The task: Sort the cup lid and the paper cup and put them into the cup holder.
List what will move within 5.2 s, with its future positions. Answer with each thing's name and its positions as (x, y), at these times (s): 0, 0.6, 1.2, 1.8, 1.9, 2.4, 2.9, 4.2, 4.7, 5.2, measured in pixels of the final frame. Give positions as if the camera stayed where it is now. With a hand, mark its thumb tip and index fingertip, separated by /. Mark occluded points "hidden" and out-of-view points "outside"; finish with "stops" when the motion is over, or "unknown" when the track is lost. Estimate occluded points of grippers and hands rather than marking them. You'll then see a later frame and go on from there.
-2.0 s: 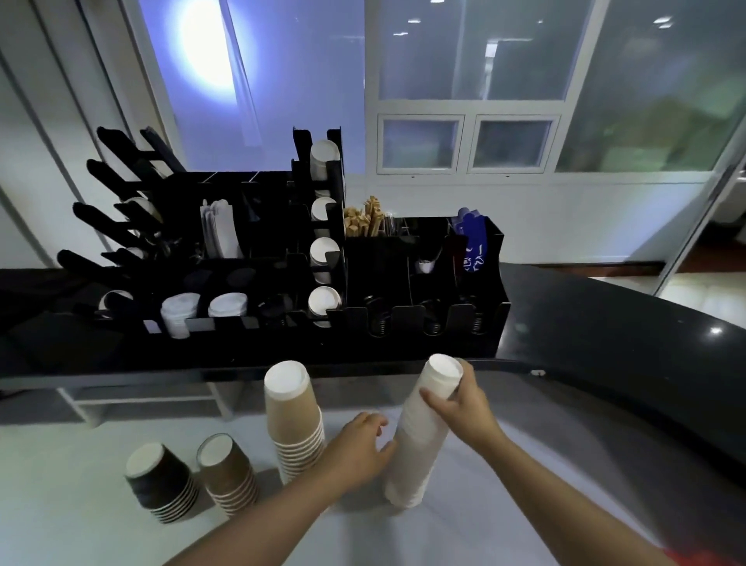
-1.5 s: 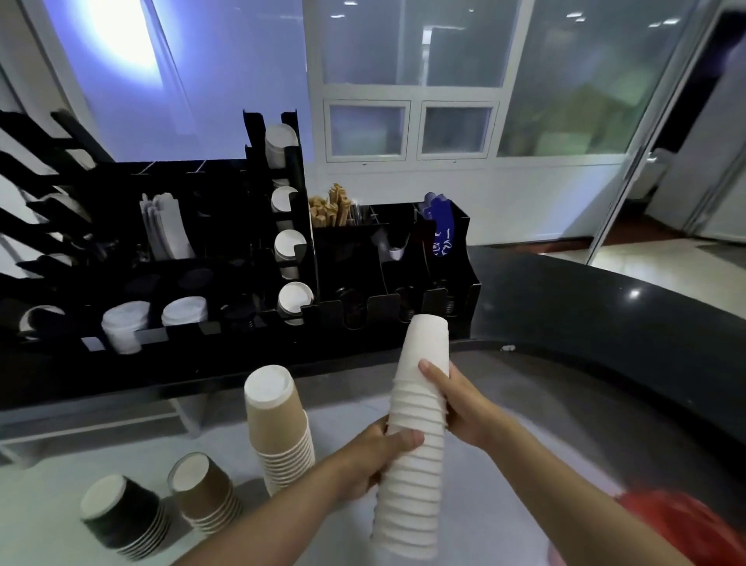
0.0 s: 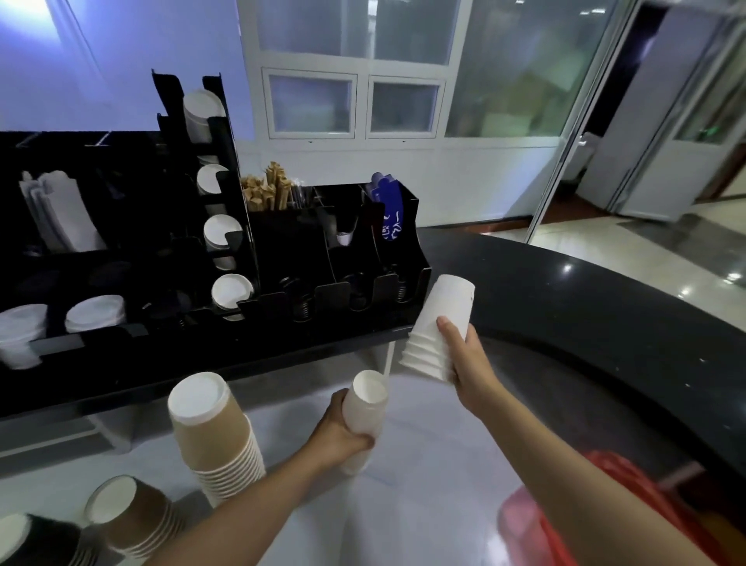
stack of white paper cups: (439, 327) (365, 255) (226, 114) (202, 159) (198, 160) (202, 166) stops
stack of white paper cups: (366, 403) (358, 407) (358, 407) (358, 407) (358, 407) (358, 407) (358, 407) (383, 360) (392, 344) (449, 379)
stack of white paper cups: (356, 457) (354, 456) (354, 456) (354, 456) (354, 456) (354, 456) (354, 456) (367, 445) (362, 434) (370, 435)
left hand: (376, 442)/(356, 394) (329, 340)/(323, 310) (143, 214)/(163, 193) (162, 214)/(172, 167) (162, 214)/(172, 167) (209, 215)/(218, 202) (325, 355)/(339, 332) (384, 412)/(382, 416) (385, 444)/(359, 414) (386, 454)/(360, 416)
right hand: (437, 319)/(441, 319) (364, 245)/(370, 240) (217, 118)/(257, 100) (191, 161)/(205, 130) (200, 168)/(203, 168) (262, 184)/(251, 176) (347, 356)/(358, 323) (374, 358)/(375, 358) (374, 343)/(397, 332) (440, 372)/(458, 365)

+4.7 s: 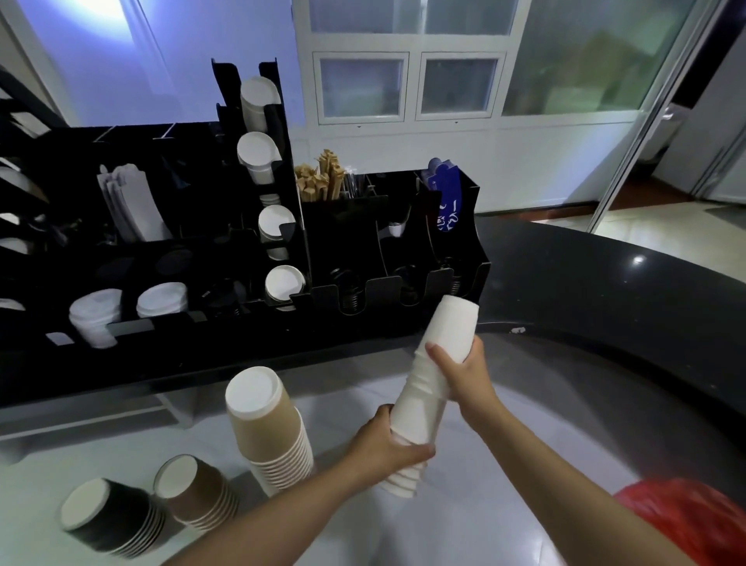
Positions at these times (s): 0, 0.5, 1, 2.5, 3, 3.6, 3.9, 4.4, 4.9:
stack of white paper cups: (446, 344) (507, 385) (485, 360) (260, 212) (266, 214) stops
stack of white paper cups: (411, 435) (420, 434) (413, 448) (401, 442) (401, 442) (401, 442) (404, 457) (382, 322) (253, 244)
left hand: (437, 450)/(408, 415) (435, 457)/(408, 415) (432, 451)/(400, 399) (236, 258)/(235, 215) (325, 261)/(308, 289) (373, 448)/(361, 466) (375, 456)/(369, 471) (348, 330)/(351, 323) (225, 325)/(236, 282)
right hand: (427, 344)/(451, 332) (498, 378)/(517, 370) (472, 369)/(498, 339) (265, 219)/(269, 198) (349, 224)/(342, 237) (395, 464)/(396, 410) (399, 454)/(404, 404) (381, 318)/(382, 250) (262, 232)/(269, 157)

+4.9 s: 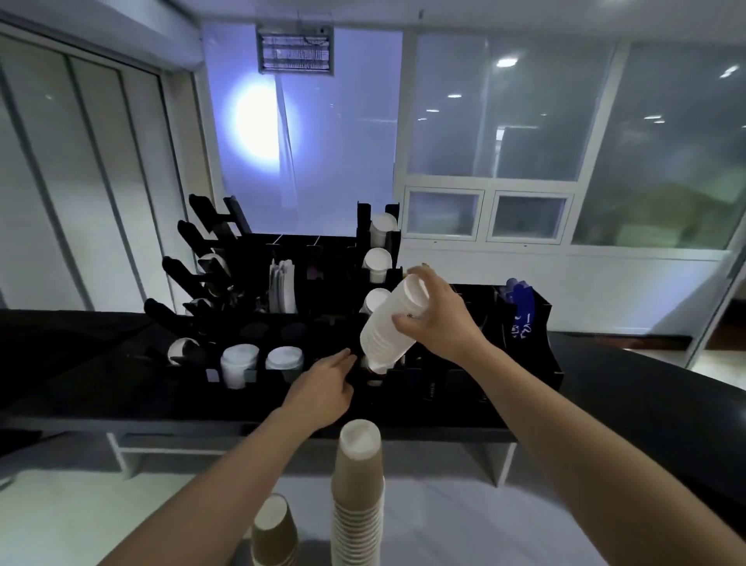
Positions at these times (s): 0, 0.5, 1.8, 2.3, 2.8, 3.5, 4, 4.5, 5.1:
stack of white paper cups: (393, 323) (372, 349) (378, 347) stops
stack of tan paper cups: (358, 466) (358, 466) (373, 447) (365, 442) (353, 444) (384, 420) (414, 411) (388, 390) (263, 307)
stack of tan paper cups: (357, 543) (357, 543) outside outside outside outside (352, 536) (342, 538) (334, 514)
left hand: (344, 382)/(354, 351) (336, 385)/(351, 347) outside/(328, 508) outside/(354, 563) outside/(337, 555) outside/(349, 550) (362, 546)/(347, 489) (362, 499)/(342, 458) (268, 359)/(248, 315)
right hand: (397, 316)/(408, 270) (378, 365)/(374, 321) (347, 487)/(374, 445) (349, 462)/(349, 467) (333, 462)/(351, 462) (371, 420)/(386, 415) (398, 415)/(423, 396) (370, 401)/(399, 372) (250, 290)/(282, 280)

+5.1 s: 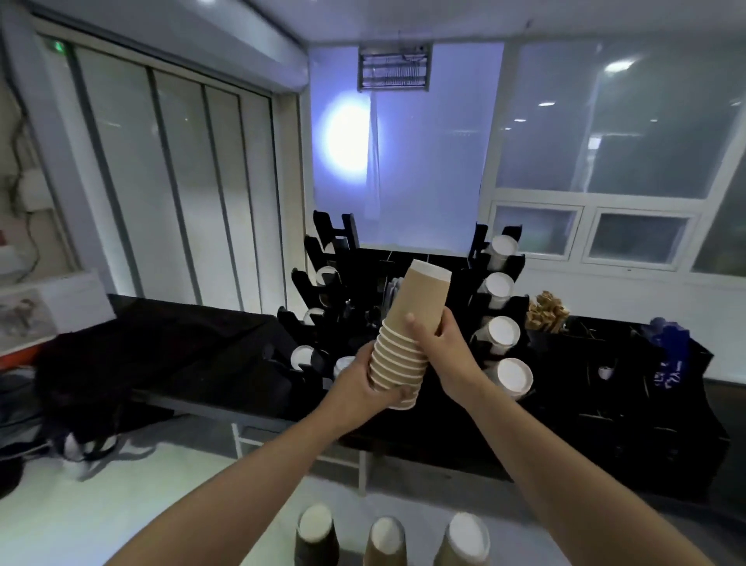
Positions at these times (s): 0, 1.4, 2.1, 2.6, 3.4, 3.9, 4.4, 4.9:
stack of tan paper cups: (409, 333) (328, 222) stops
stack of tan paper cups: (464, 541) (464, 541) (464, 541) (464, 541) (439, 487) (350, 280) (297, 232) (311, 255)
left hand: (416, 386)/(392, 338) (294, 260)/(311, 232) (301, 250)/(311, 249) (414, 400)/(392, 410) (396, 418)/(386, 430) (307, 292)/(316, 286) (278, 285)/(291, 264) (284, 294)/(299, 269)
right hand: (404, 315)/(420, 304) (316, 235)/(337, 216) (337, 228)/(340, 232) (452, 383)/(449, 399) (431, 456)/(429, 408) (347, 258)/(347, 216) (295, 218)/(295, 184) (303, 257)/(301, 226)

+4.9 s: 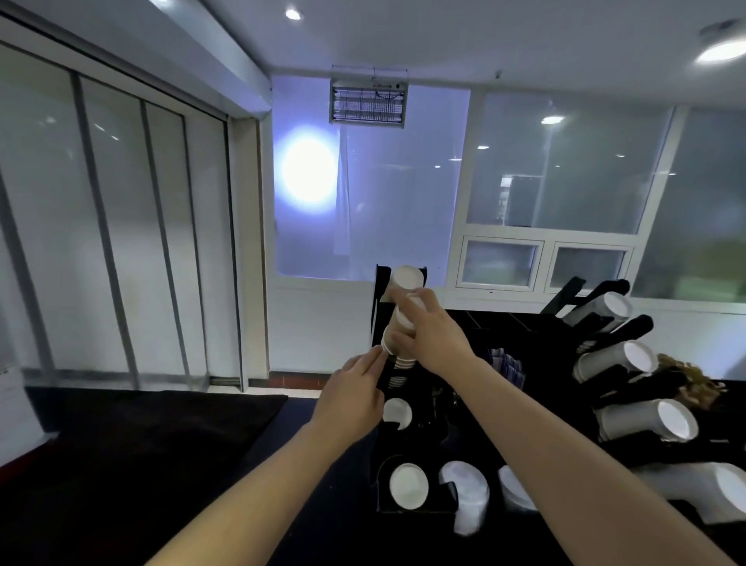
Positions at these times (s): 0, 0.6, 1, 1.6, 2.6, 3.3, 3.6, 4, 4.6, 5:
short stack of brown paper cups: outside outside outside outside (434, 375) (398, 391) (406, 397) stops
left hand: (371, 390)/(385, 349) (425, 461)/(435, 446) outside outside (386, 450)/(385, 403) (379, 454)/(384, 409) (387, 459)/(387, 414) outside outside outside
right hand: (396, 334)/(390, 291) (470, 399)/(459, 370) outside outside (427, 353)/(426, 310) (401, 412)/(390, 378) (415, 426)/(400, 384) outside outside outside

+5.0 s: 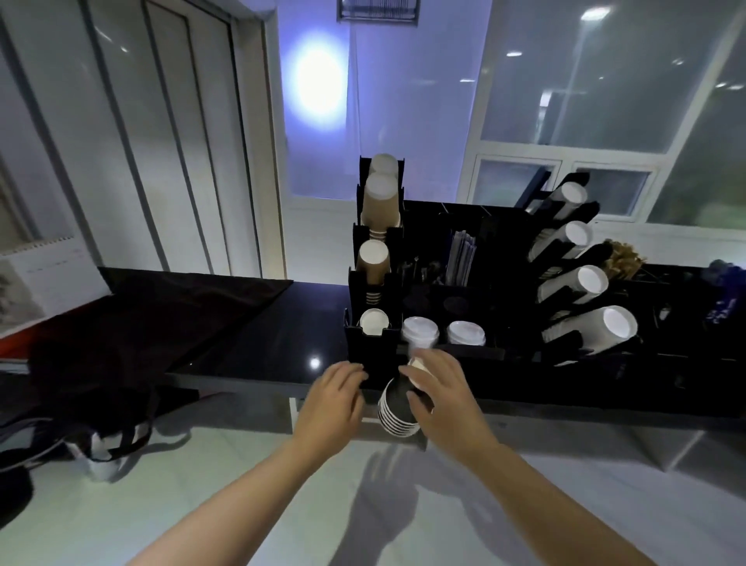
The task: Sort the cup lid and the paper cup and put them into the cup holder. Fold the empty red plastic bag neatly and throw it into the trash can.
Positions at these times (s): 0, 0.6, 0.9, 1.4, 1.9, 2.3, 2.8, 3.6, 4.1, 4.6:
short stack of black paper cups: (403, 401) (377, 285) (370, 313) (373, 315) (374, 315) (374, 315) hidden hidden hidden hidden
left hand: (357, 395)/(362, 377) (344, 328)/(353, 307) (339, 337)/(350, 312) (342, 342)/(350, 312) (416, 379)/(429, 368) (605, 464)/(613, 464) outside outside outside outside
right hand: (410, 394)/(403, 369) (383, 271)/(379, 247) (372, 318)/(364, 300) (374, 327)/(363, 306) (455, 372)/(445, 355) (677, 491)/(652, 467) outside outside outside outside

